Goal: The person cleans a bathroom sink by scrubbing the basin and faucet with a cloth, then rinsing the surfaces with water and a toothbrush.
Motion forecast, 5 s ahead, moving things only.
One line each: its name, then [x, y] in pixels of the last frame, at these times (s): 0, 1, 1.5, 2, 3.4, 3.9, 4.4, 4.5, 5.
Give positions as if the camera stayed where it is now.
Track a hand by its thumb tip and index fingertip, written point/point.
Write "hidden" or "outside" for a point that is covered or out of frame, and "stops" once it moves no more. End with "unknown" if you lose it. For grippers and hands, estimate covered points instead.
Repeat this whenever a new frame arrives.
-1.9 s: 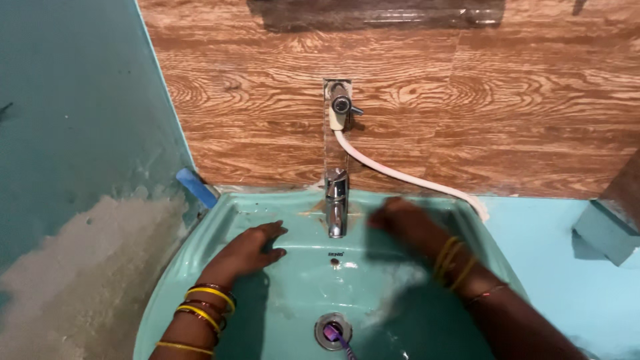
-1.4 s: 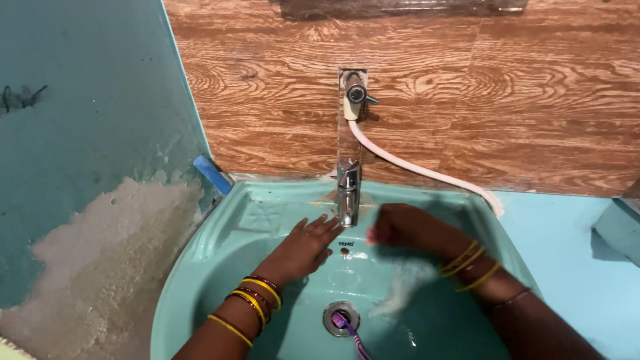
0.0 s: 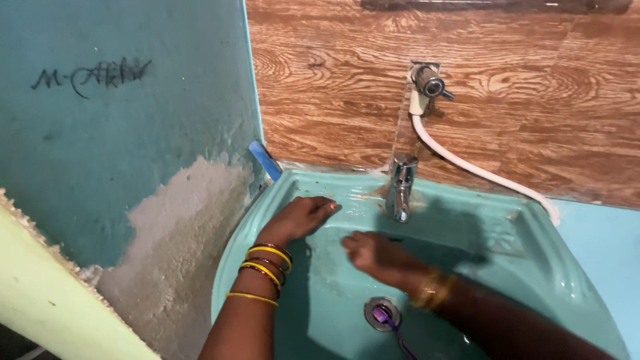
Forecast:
small pink cloth: [347, 246] [315, 267] [303, 252] [305, 234] [470, 253] [412, 273] [359, 291] [385, 300] [343, 331]
left hand: [334, 206]/[331, 206] [332, 202]/[329, 204] [331, 196]/[328, 198] [324, 192]/[320, 200] [332, 218]/[327, 205] [330, 218]/[323, 204] stops
right hand: [357, 256]/[353, 253] [322, 275]/[321, 269] [310, 264]/[305, 260] [302, 233]/[299, 221] [479, 262]/[479, 260] [417, 275]/[421, 277] [360, 294]/[353, 291] [387, 300]/[388, 295] [350, 333]/[337, 334]

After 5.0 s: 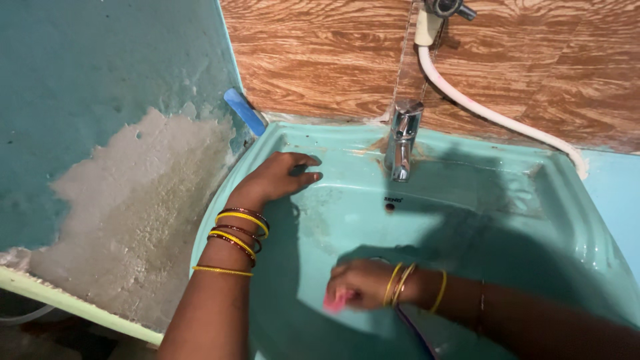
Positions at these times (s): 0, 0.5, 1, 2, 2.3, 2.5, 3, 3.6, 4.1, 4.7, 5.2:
pink and purple toothbrush: [409, 323] [409, 323] [409, 323] [364, 311] [315, 274] [347, 273] stops
small pink cloth: [337, 301] [311, 339] [296, 270] [381, 268] [367, 291] [377, 269] [362, 274] [406, 263] hidden hidden [262, 252]
left hand: [318, 178]/[316, 162] [320, 176]/[315, 161] [318, 178]/[314, 161] [317, 180]/[314, 163] [318, 179]/[315, 163] [319, 180]/[315, 163] [318, 181]/[314, 164] [317, 180]/[314, 163] [324, 181]/[321, 164] [323, 188]/[318, 167] [168, 280]/[164, 254]
right hand: [345, 302]/[331, 303] [326, 337]/[318, 331] [298, 278]/[300, 271] [386, 277]/[381, 270] [378, 298]/[369, 299] [379, 270]/[377, 268] [376, 282]/[374, 276] [429, 270]/[419, 262] [437, 284]/[443, 283] outside [268, 256]/[269, 240]

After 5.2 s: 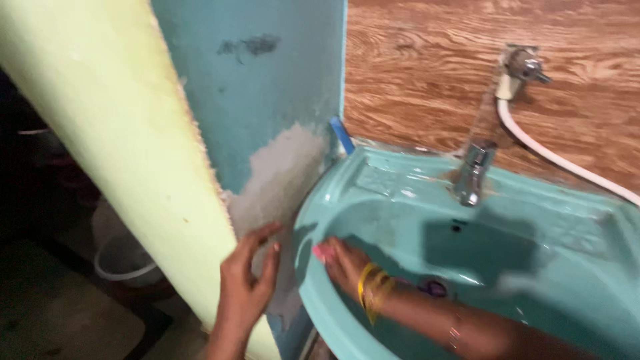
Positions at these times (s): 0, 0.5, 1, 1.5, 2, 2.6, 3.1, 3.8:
small pink cloth: [321, 252] [286, 285] [334, 179] [351, 174] [399, 185] [467, 201] [519, 217] [464, 225]
left hand: [276, 246]/[276, 227] [265, 280]/[268, 261] [316, 245]/[303, 212] [335, 218]/[314, 183] [328, 233]/[334, 197] [329, 241]/[350, 204] [353, 216]/[367, 191] [406, 219]/[432, 213]
right hand: [326, 255]/[327, 244] [294, 283]/[290, 283] [338, 183]/[337, 179] [354, 177]/[362, 178] [460, 247]/[461, 246] [470, 199]/[464, 195] [526, 219]/[527, 218] [472, 223]/[459, 221]

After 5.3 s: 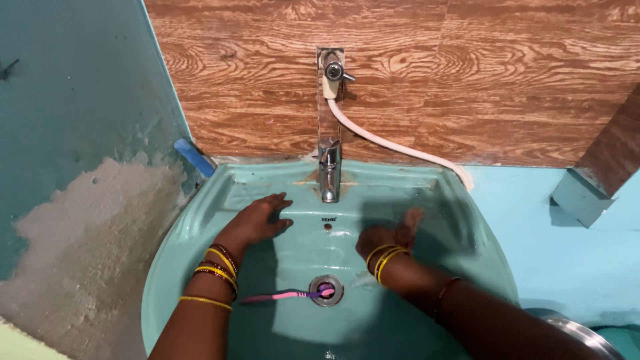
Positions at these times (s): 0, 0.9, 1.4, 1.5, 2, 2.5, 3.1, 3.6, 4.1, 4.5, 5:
pink and purple toothbrush: [289, 294] [289, 294] [289, 294] [289, 294] [289, 294] [289, 294] [289, 294] [289, 294] [289, 294] [305, 295] [311, 291]
small pink cloth: [410, 224] [351, 243] [326, 237] [321, 236] [295, 230] [299, 225] [309, 207] [296, 273] [315, 269] stops
left hand: [288, 225]/[289, 202] [286, 222]/[285, 203] [278, 224]/[284, 198] [280, 223]/[286, 201] [273, 216]/[280, 202] [268, 211]/[272, 204] [267, 211]/[272, 203] [267, 214]/[269, 208] [281, 286]/[290, 280] [288, 303]/[330, 285] [295, 302]/[324, 291]
right hand: [380, 263]/[377, 258] [364, 254]/[361, 254] [326, 265]/[329, 262] [324, 251]/[324, 247] [312, 246]/[304, 231] [310, 241]/[303, 231] [323, 217]/[310, 196] [314, 282]/[302, 279] [365, 264]/[352, 251] [356, 261]/[345, 246] [356, 258]/[343, 244]

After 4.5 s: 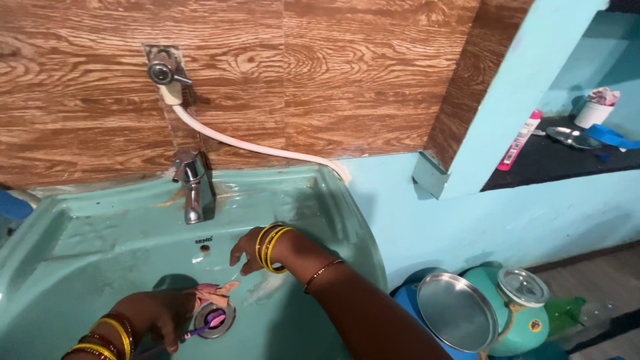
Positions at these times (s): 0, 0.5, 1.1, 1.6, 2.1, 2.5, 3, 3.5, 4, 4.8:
pink and purple toothbrush: [187, 335] [197, 326] [198, 257] [252, 235] [288, 262] [285, 262] [296, 262] [298, 262] [282, 268] [265, 278]
left hand: [165, 352]/[220, 312] [178, 345]/[215, 320] [194, 251]/[199, 246] [184, 254]/[186, 234] [177, 267]/[178, 250] [176, 266]/[174, 250] [168, 263]/[171, 249] [171, 258]/[170, 246] [166, 254]/[164, 238] [160, 264]/[161, 243]
right hand: [245, 277]/[232, 264] [243, 276]/[229, 262] [217, 267]/[205, 265] [274, 230]/[271, 224] [303, 242]/[307, 237] [294, 245]/[299, 233] [306, 241]/[309, 234] [307, 231]/[310, 228] [293, 244]/[293, 240] [275, 271]/[282, 266]

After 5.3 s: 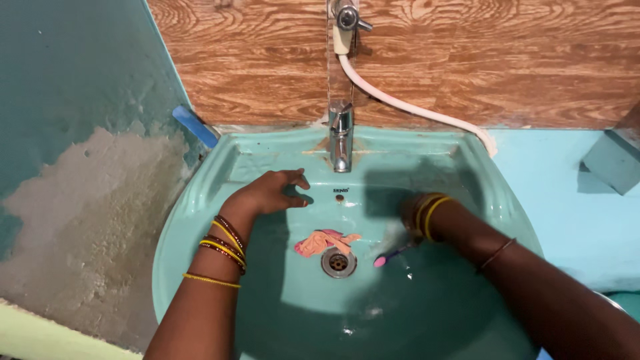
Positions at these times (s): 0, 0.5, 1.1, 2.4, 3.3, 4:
pink and purple toothbrush: [403, 249] [388, 242] [385, 241] [413, 227] [401, 208] [372, 201]
left hand: [303, 205]/[303, 187] [302, 205]/[304, 174] [303, 207]/[306, 189] [304, 208]/[307, 188] [304, 207]/[302, 172] [305, 201]/[308, 181]
right hand: [414, 247]/[419, 228] [397, 240]/[402, 231] [397, 234]/[401, 230] [426, 198]/[428, 195] [413, 199]/[420, 195] [382, 201]/[389, 199]

